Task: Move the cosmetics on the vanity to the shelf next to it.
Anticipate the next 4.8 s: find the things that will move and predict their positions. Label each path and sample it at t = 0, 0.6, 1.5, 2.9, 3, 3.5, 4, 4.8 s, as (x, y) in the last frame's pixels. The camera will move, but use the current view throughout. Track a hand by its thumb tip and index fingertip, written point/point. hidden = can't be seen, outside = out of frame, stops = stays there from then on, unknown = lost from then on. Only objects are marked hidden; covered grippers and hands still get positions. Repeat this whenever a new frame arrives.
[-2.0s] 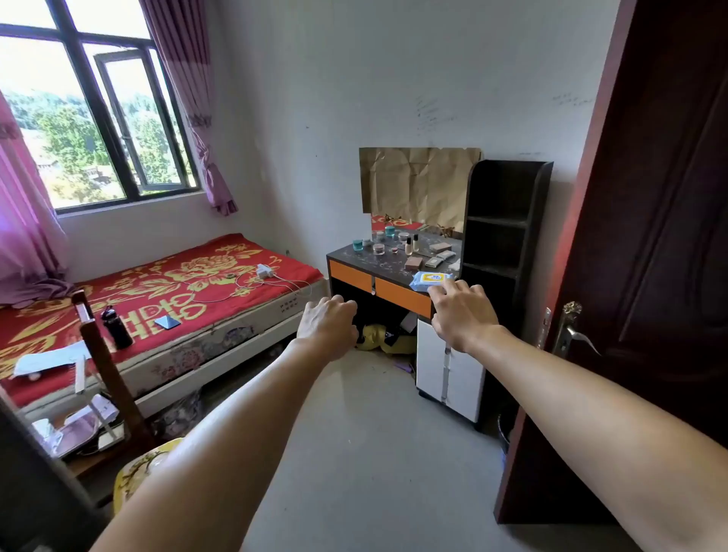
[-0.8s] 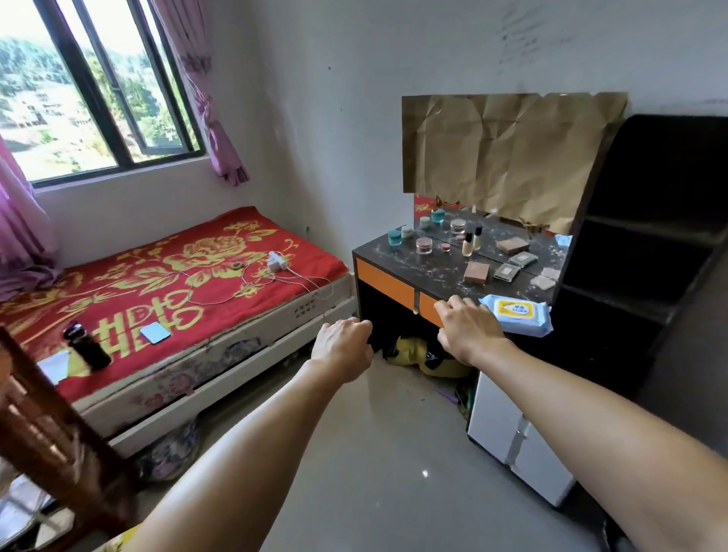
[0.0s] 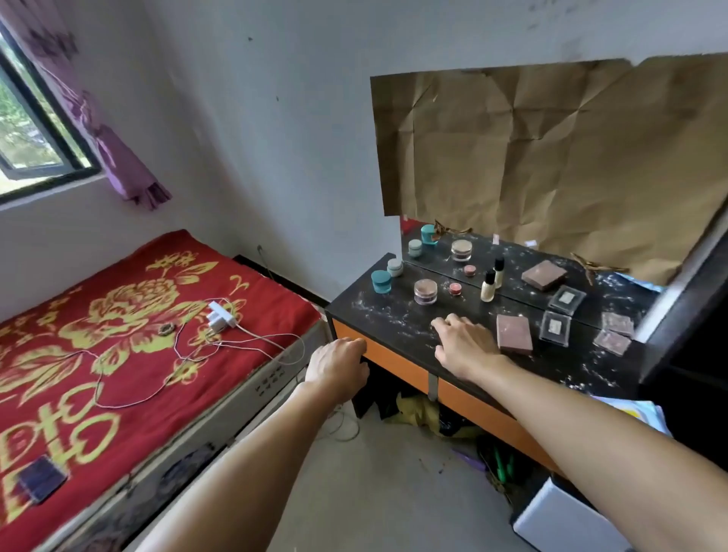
teal cream jar: (381, 281) (381, 281) (386, 282) (693, 339) outside outside outside outside
clear round powder jar: (425, 291) (425, 291) (420, 289) outside outside outside outside outside
left hand: (363, 358)/(363, 351) (351, 290)/(354, 289) (382, 287)/(391, 275) (676, 350)/outside outside outside outside outside
right hand: (439, 343)/(437, 326) (409, 292)/(413, 283) (412, 295)/(421, 279) outside outside outside outside outside

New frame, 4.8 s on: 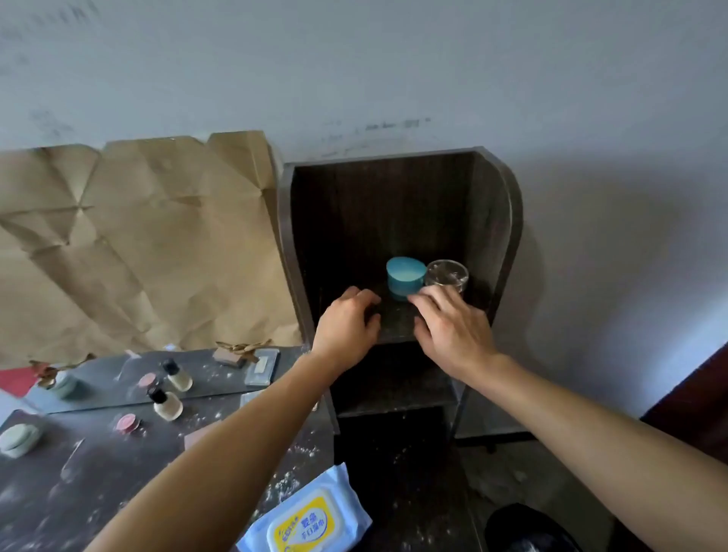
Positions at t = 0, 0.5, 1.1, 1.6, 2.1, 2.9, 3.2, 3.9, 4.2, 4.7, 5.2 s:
small pale cream jar: (18, 439) (18, 439) (18, 439) (18, 439) (29, 439) (140, 483) (235, 453) (381, 297) (378, 288) (371, 283) (367, 281)
tiny coral-pink pot: (127, 423) (127, 423) (127, 423) (126, 422) (135, 428) (230, 531) (334, 526) (439, 344) (420, 310) (422, 302) (422, 302)
left hand: (376, 315)/(378, 296) (63, 530)/(82, 512) outside outside (17, 450)/(37, 428) (130, 506)/(159, 456) (223, 487)/(238, 433) (371, 316)/(384, 287) (372, 304)/(375, 273) (362, 311)/(369, 284) (174, 439)/(188, 423)
right hand: (421, 324)/(414, 299) (180, 471)/(183, 447) (64, 466)/(71, 452) (104, 432)/(110, 414) (113, 428)/(120, 420) outside/(203, 537) outside/(314, 527) (414, 355)/(432, 325) (408, 319)/(417, 305) (415, 320)/(421, 302) (277, 423)/(282, 411)

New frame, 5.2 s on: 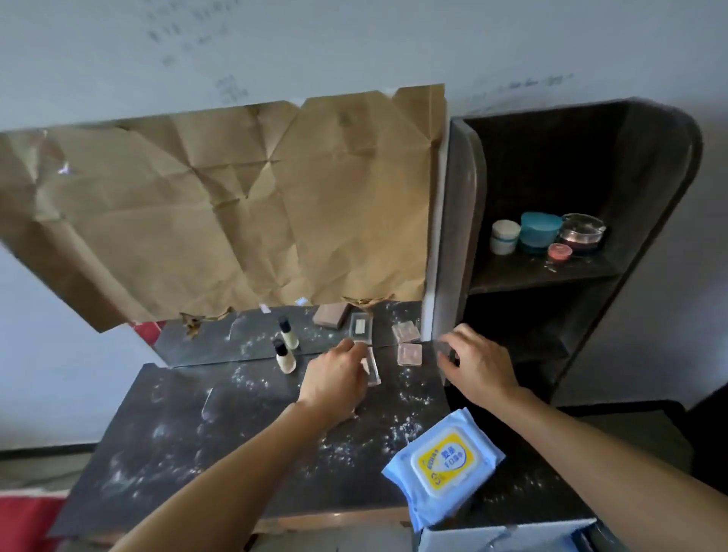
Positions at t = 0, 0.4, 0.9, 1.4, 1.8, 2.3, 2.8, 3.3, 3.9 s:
foundation bottle with black cap: (284, 359) (284, 359) (284, 359) (285, 350) (317, 337) (486, 321) (517, 244) (525, 235) (524, 237)
pink rectangular palette: (330, 394) (330, 394) (323, 397) (338, 388) (391, 378) (572, 402) (588, 365) (550, 329) (526, 318)
left hand: (362, 363)/(365, 353) (262, 391)/(264, 380) (275, 371)/(263, 359) (293, 351)/(286, 354) (320, 344)/(311, 347) (498, 329)/(481, 327) (524, 258)/(504, 240) (521, 254)/(515, 225) (495, 311)/(498, 281)
right hand: (440, 355)/(441, 346) (351, 382)/(352, 366) (304, 416)/(326, 372) (323, 404)/(344, 368) (370, 399)/(396, 366) (556, 433)/(583, 386) (588, 396)/(603, 349) (554, 350)/(561, 314) (514, 329)/(530, 312)

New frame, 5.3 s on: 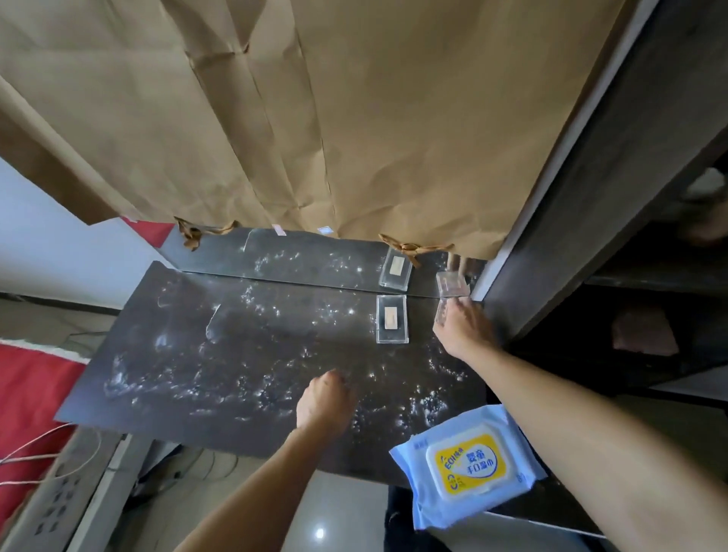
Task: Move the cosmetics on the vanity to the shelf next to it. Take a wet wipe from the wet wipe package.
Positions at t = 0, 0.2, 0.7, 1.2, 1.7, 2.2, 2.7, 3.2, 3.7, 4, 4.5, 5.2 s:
clear rectangular case with label: (391, 319) (391, 319) (393, 316) (382, 343) (473, 406) (557, 350) (547, 335) (543, 321) (536, 311) stops
small square pink compact: (448, 311) (446, 310) (446, 315) (449, 340) (593, 412) (659, 374) (574, 327) (576, 321) (582, 313) stops
left hand: (349, 383)/(346, 387) (380, 347)/(363, 352) (407, 326)/(374, 318) (381, 354)/(373, 352) (459, 425)/(459, 428) (559, 375)/(551, 367) (538, 383)/(536, 370) (547, 374)/(543, 340) (549, 385)/(547, 364) (457, 485)/(468, 461) (398, 543)/(400, 515) (429, 531)/(428, 479)
right hand: (439, 318)/(449, 307) (436, 314)/(445, 298) (435, 325)/(456, 304) (452, 345)/(454, 342) (602, 426)/(611, 439) (668, 379)/(681, 385) (577, 332)/(572, 308) (604, 341)/(582, 327) (606, 337)/(586, 320) (574, 412)/(566, 391) (496, 491)/(478, 448) (480, 445)/(482, 448)

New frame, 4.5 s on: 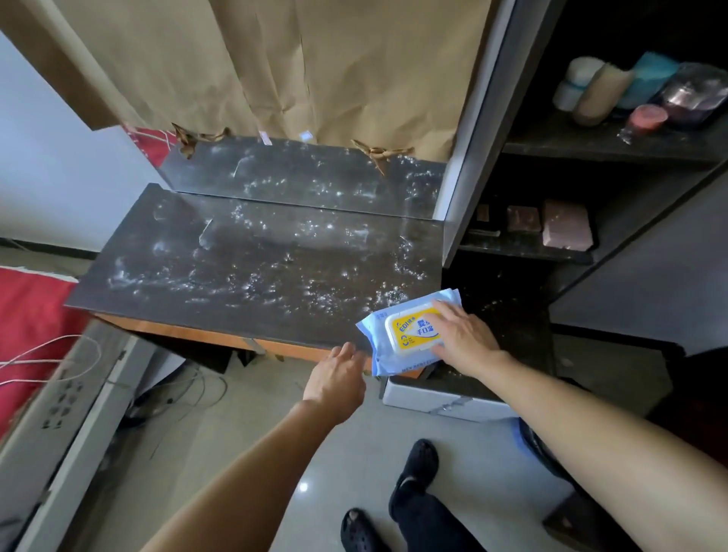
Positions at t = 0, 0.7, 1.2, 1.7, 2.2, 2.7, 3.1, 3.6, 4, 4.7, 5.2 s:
left hand: (356, 374)/(360, 359) (383, 372)/(386, 341) (384, 317)/(386, 291) (376, 334)/(384, 319) (425, 319)/(441, 316) (409, 314)/(407, 320) (379, 334)/(382, 339) (377, 331)/(381, 335) stops
right hand: (437, 343)/(427, 315) (426, 306)/(429, 313) (429, 319)/(440, 321) (436, 307)/(436, 312) (448, 333)/(457, 327) (447, 332)/(458, 328) (424, 325)/(422, 326) (425, 321)/(428, 323) (427, 330)/(420, 327) (440, 295)/(435, 290) (430, 324)/(433, 329)

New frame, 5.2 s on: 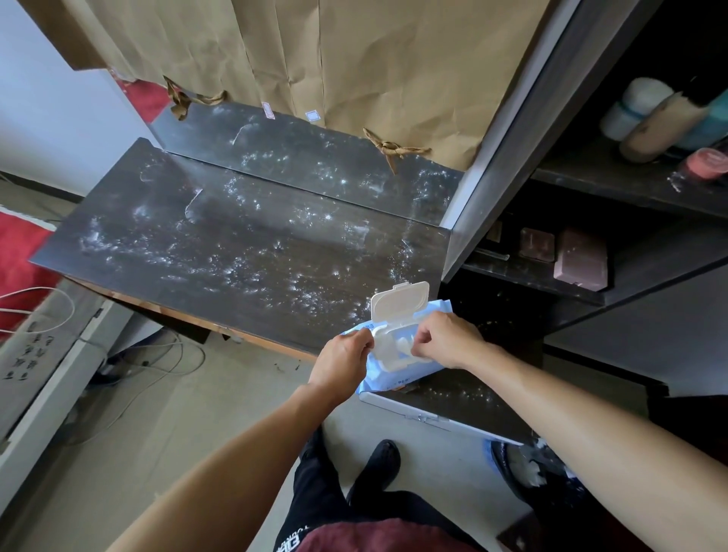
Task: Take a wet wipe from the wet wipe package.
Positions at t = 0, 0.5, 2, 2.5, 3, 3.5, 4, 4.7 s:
white wet wipe: hidden hidden (452, 340) (480, 353) (409, 331) (396, 336) (383, 345) (344, 342)
left hand: (360, 345)/(365, 349) (359, 345)/(363, 348) (387, 348)/(403, 326) (421, 341)/(425, 337) (360, 319)/(372, 319) (345, 330)/(353, 328) (313, 322)/(317, 322) (273, 314)/(280, 323)
right hand: (417, 348)/(420, 353) (419, 355)/(425, 360) (469, 322)/(470, 316) (478, 329)/(469, 318) (447, 328)/(444, 324) (399, 328)/(415, 310) (431, 330)/(431, 338) (420, 337)/(414, 322)

